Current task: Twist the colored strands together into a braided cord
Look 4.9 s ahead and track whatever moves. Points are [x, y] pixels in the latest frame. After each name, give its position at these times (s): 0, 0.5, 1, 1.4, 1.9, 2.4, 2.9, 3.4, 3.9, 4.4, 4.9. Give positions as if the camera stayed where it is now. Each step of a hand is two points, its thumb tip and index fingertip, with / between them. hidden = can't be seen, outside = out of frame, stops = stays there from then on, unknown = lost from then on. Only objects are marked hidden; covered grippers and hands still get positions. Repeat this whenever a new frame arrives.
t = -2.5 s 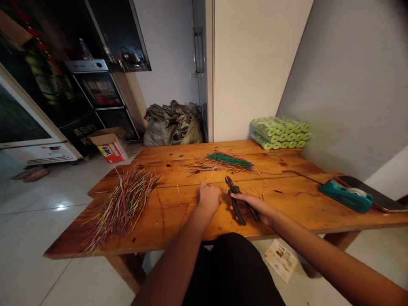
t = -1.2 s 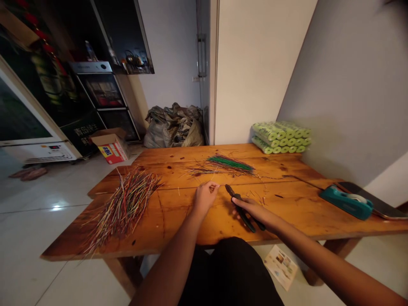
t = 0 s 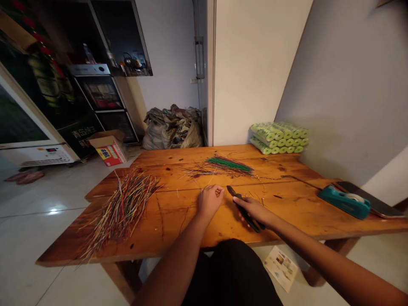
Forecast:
dark-handled cutting pliers: [241, 205] [240, 199] [244, 199] [249, 202] [244, 211] [239, 209] [239, 209] [243, 213] [255, 213] [275, 216] [309, 202]
small bunch of thin colored strands: [224, 190] hidden hidden hidden hidden [223, 197] [223, 196] [217, 194] hidden hidden hidden
left hand: [223, 190]/[224, 192] [253, 212]/[248, 203] [260, 233]/[252, 206] [255, 237]/[255, 209] [230, 198]/[228, 205] [226, 195]/[224, 198] [224, 194]/[223, 197] [217, 192]/[219, 195] [225, 193]/[227, 191] [243, 207]/[240, 196] [250, 199]/[248, 188]
right hand: [233, 198]/[237, 209] [233, 190]/[238, 205] [236, 196]/[239, 209] [240, 196]/[240, 210] [238, 204]/[236, 218] [231, 208]/[229, 218] [230, 209]/[228, 219] [235, 205]/[234, 218] [251, 207]/[240, 216] [274, 211]/[256, 215] [294, 204]/[298, 205]

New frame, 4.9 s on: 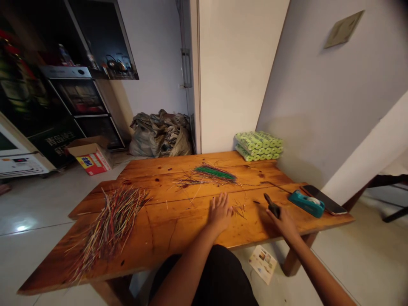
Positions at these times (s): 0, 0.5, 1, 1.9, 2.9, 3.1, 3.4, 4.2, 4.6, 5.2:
dark-handled cutting pliers: [275, 210] [268, 209] [261, 207] stops
small bunch of thin colored strands: hidden hidden [198, 194] [182, 192] [181, 188] [179, 189] [181, 189] [186, 191] [194, 188] [211, 194]
left hand: [232, 208]/[231, 197] [239, 214]/[243, 215] [197, 194]/[200, 192] [181, 194]/[182, 188] [179, 190]/[183, 184] [176, 191]/[180, 185] [178, 191]/[182, 185] [184, 190]/[188, 185] [192, 189]/[196, 185] [213, 191]/[222, 192]
right hand: [268, 209]/[272, 209] [255, 200]/[260, 200] [222, 200]/[225, 203] [222, 201]/[221, 202] [210, 201]/[209, 200] [203, 204]/[203, 204] [205, 204]/[205, 205] [230, 249]/[217, 234] [231, 244]/[221, 241] [222, 206]/[214, 201]

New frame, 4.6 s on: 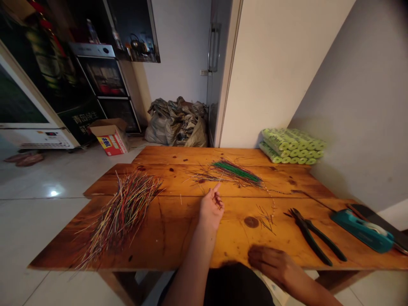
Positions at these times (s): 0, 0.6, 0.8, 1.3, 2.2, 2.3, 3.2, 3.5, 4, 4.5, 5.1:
small bunch of thin colored strands: [217, 188] [243, 201] [244, 203] [229, 196] [229, 196] [229, 196] [254, 204] [251, 204] [230, 196] [230, 198] [255, 207]
left hand: [214, 188]/[219, 184] [244, 198]/[258, 200] [245, 196]/[254, 197] [231, 193]/[232, 194] [233, 197]/[232, 193] [230, 193]/[233, 193] [251, 198]/[258, 195] [252, 199]/[253, 203] [232, 192]/[234, 205] [230, 193]/[236, 204] [256, 198]/[270, 202]
right hand: [262, 269]/[248, 262] [257, 220]/[249, 213] [259, 227]/[246, 219] [250, 189]/[250, 189] [249, 193]/[251, 197] [251, 196]/[253, 200] [262, 236]/[259, 237] [260, 235]/[257, 238] [258, 188]/[258, 189] [268, 193]/[269, 197] [263, 222]/[265, 230]

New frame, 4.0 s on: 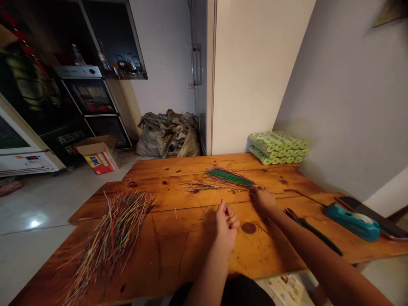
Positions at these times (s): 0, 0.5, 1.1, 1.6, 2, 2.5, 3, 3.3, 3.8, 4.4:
small bunch of thin colored strands: [224, 204] [224, 205] [249, 212] [243, 209] [241, 206] [238, 203] [198, 196] [198, 195] [203, 197] [209, 199]
left hand: [225, 199]/[228, 213] [224, 200]/[230, 211] [248, 203]/[262, 205] [242, 200]/[249, 211] [243, 202]/[242, 213] [245, 208]/[249, 225] [203, 202]/[206, 218] [202, 201]/[200, 216] [205, 192]/[210, 210] [212, 193]/[215, 210]
right hand: [252, 192]/[253, 193] [261, 195]/[263, 199] [258, 226]/[261, 234] [252, 239]/[257, 245] [266, 203]/[263, 208] [243, 205]/[240, 206] [197, 199]/[199, 201] [205, 193]/[198, 191] [258, 195]/[257, 195] [250, 194]/[249, 195]

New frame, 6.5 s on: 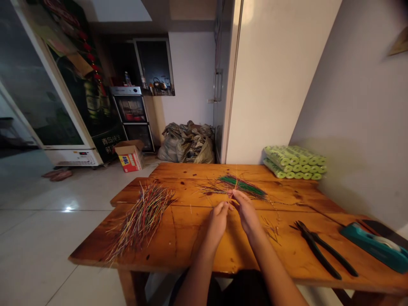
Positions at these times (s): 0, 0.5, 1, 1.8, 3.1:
small bunch of thin colored strands: [230, 198] [252, 192] [231, 199] [256, 194] [251, 192]
left hand: [230, 202]/[230, 209] [210, 197]/[213, 198] [230, 205]/[233, 204] [213, 192]/[221, 192] [234, 210]/[234, 205]
right hand: [235, 191]/[229, 192] [255, 191]/[249, 189] [231, 198]/[228, 200] [257, 192]/[256, 193] [255, 191]/[251, 189]

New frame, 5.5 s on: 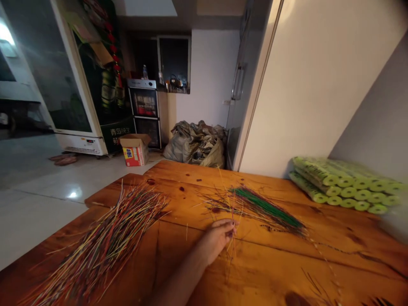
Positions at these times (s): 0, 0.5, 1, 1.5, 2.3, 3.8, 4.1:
small bunch of thin colored strands: [233, 223] [233, 223] [234, 228] [235, 229] [236, 234] [234, 230] [232, 230]
left hand: [231, 226]/[231, 224] [234, 226]/[223, 226] [236, 230]/[223, 233] [236, 231]/[228, 232] [236, 234]/[233, 233] [232, 227]/[231, 228] [230, 227]/[230, 231]

